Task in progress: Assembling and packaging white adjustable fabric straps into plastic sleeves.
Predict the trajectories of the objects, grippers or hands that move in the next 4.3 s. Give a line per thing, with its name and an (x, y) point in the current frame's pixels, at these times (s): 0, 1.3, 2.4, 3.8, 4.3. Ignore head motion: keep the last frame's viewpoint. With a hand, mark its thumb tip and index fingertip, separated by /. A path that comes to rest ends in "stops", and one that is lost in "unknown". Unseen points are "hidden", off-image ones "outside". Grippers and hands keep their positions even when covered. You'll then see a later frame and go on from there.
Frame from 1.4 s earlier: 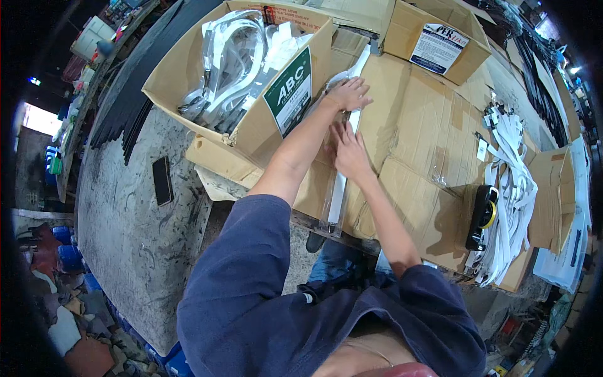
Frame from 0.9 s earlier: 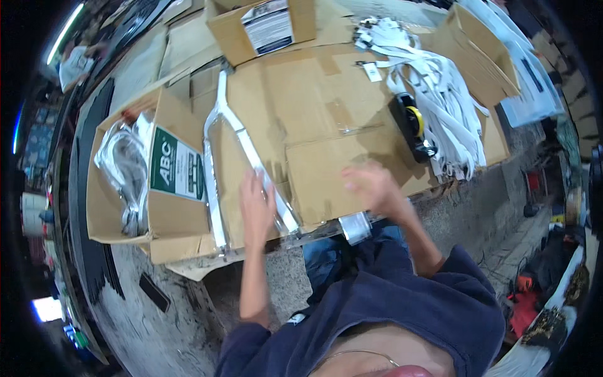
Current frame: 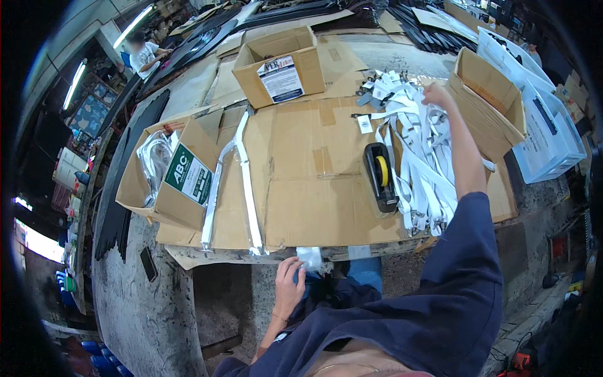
white Y-shaped suspenders: (424, 97) hidden (283, 152) (285, 183) (285, 183)
left hand: (301, 269)/(300, 264) (357, 178)/(357, 166) (287, 237)/(292, 239) (304, 265)/(300, 262) (306, 249)/(306, 257)

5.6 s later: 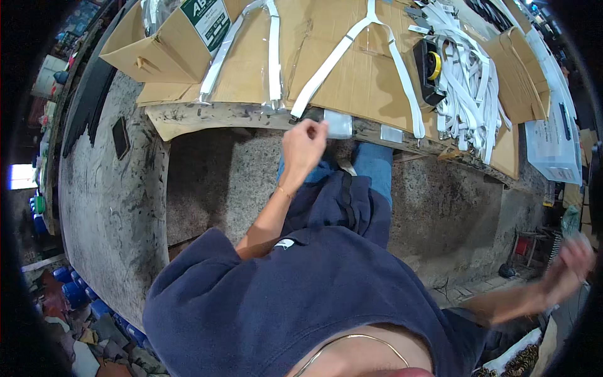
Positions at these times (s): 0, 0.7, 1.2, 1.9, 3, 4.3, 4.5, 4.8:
white Y-shaped suspenders: (371, 20) (371, 20) (371, 20) (371, 20) (371, 20) (341, 29) (344, 26) (350, 22)
clear plastic sleeve: (326, 132) (334, 204) (151, 160) (273, 159) (280, 161) (293, 139) (293, 136) (297, 133)
left hand: (330, 125)/(325, 134) (277, 134)/(280, 137) (38, 142)/(43, 140) (274, 147)/(271, 142) (273, 152)/(272, 150) (295, 134)/(289, 127) (296, 131)/(290, 124) (299, 127)/(295, 119)
right hand: (550, 230)/(549, 220) (318, 182)/(313, 165) (230, 158)/(230, 147) (278, 158)/(276, 135) (283, 154)/(286, 137) (306, 101)/(309, 105) stops

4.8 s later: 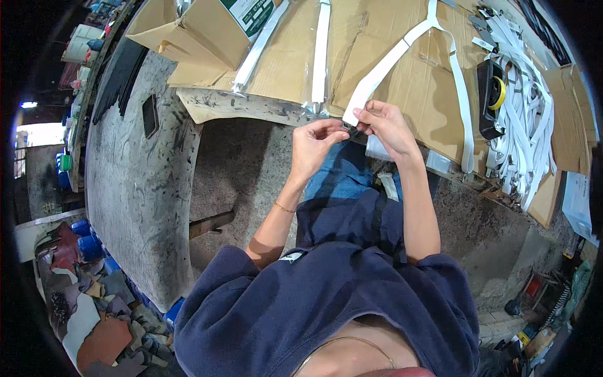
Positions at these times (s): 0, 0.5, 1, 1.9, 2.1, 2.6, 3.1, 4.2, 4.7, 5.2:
white Y-shaped suspenders: (421, 30) (419, 29) (420, 27) (422, 24) (419, 25) (417, 27) (410, 34) (396, 47) (395, 48) (419, 28)
clear plastic sleeve: (341, 141) (344, 137) (358, 121) (368, 104) (368, 105) (374, 100) (378, 97) (362, 100) (364, 109) (374, 87)
left hand: (344, 135)/(341, 125) (353, 121)/(342, 109) (372, 98)/(358, 90) (369, 97)/(367, 92) (371, 95)/(366, 90) (385, 71)/(380, 75) (385, 67)/(380, 71) (389, 57)/(386, 62) (388, 61)/(385, 67) (407, 34)/(402, 39)
right hand: (355, 112)/(359, 115) (354, 101)/(348, 108) (384, 66)/(381, 71) (384, 58)/(378, 61) (386, 52)/(382, 54) (387, 60)/(382, 61) (389, 52)/(386, 55) (402, 67)/(391, 68) (394, 45)/(389, 45) (450, 121)/(447, 118)

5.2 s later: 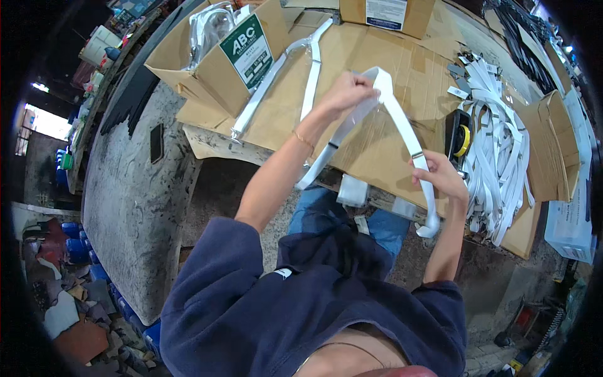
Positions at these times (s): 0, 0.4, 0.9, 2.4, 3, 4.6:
white Y-shaped suspenders: (384, 90) (383, 47) (388, 85) (391, 74) (392, 72) (383, 89)
clear plastic sleeve: (330, 151) (326, 124) (336, 141) stops
clear plastic sleeve: hidden hidden hidden (353, 175) (339, 177) (163, 210)
left hand: (378, 94)/(374, 98) (379, 36)/(370, 34) (336, 203)/(329, 199) (357, 165)/(348, 159) (357, 136)/(353, 136) (94, 217)/(95, 195)
right hand: (413, 170)/(412, 167) (398, 173)/(393, 175) (403, 153)/(401, 150) (401, 153)/(398, 148) (400, 152)/(397, 148) (365, 183)/(361, 164)

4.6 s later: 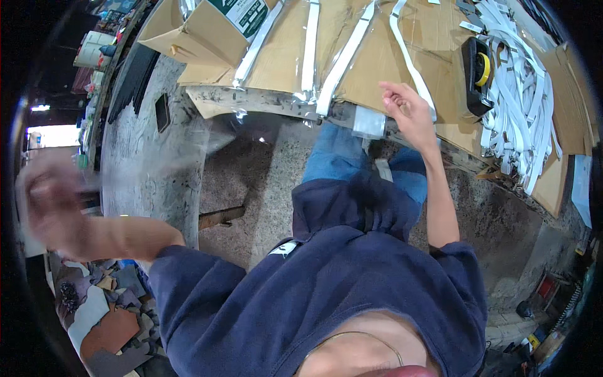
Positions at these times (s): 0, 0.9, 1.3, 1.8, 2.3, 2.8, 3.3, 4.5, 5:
white Y-shaped suspenders: (396, 11) (396, 11) (404, 48) (405, 51) (406, 49) (404, 48) (406, 48) (409, 48) (407, 36)
clear plastic sleeve: (155, 165) (398, 172) (408, 163) (410, 161) (409, 159) (411, 161) (410, 159) (407, 158) (416, 139)
left hand: (79, 188)/(79, 165) (408, 156)/(407, 157) (416, 149)/(411, 149) (415, 147)/(412, 146) (413, 146)/(409, 144) (415, 149)/(408, 145) (414, 147)/(409, 144) (409, 142)/(406, 141) (413, 126)/(412, 127)
right hand: (386, 111)/(379, 92) (412, 162)/(418, 145) (426, 113)/(428, 114) (420, 116)/(420, 114) (420, 112)/(421, 110) (412, 112)/(414, 110) (415, 113)/(418, 110) (415, 114)/(418, 111) (412, 111)/(410, 107)

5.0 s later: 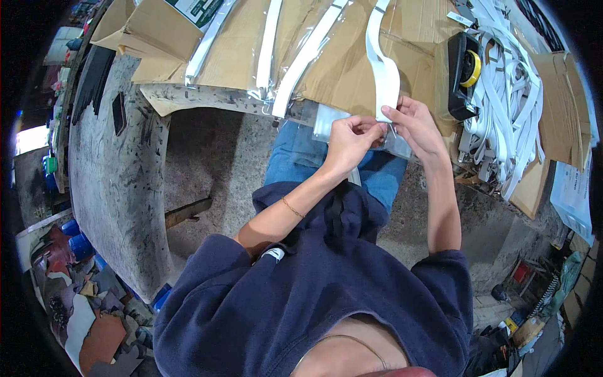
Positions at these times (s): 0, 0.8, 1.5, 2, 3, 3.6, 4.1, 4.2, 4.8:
white Y-shaped suspenders: (374, 24) outside outside outside (380, 1) outside outside outside outside
clear plastic sleeve: (305, 57) (305, 57) (305, 57) (305, 57) (305, 57) (305, 57) (305, 57) (305, 57) (305, 41)
clear plastic sleeve: (386, 141) (375, 103) (374, 94) (380, 94) (381, 92) (388, 89) (386, 92) (389, 93) (384, 67)
left hand: (383, 127)/(382, 127) (382, 74)/(356, 68) (381, 58)/(373, 61) (392, 39)/(393, 44) (391, 23)/(389, 22) (391, 7)/(382, 10) (385, 2)/(376, 8) outside/(378, 7) outside
right hand: (382, 110)/(382, 105) (382, 55)/(381, 57) (381, 30)/(375, 30) (391, 22)/(384, 24) (393, 7)/(389, 9) (395, 2)/(391, 0) outside outside outside

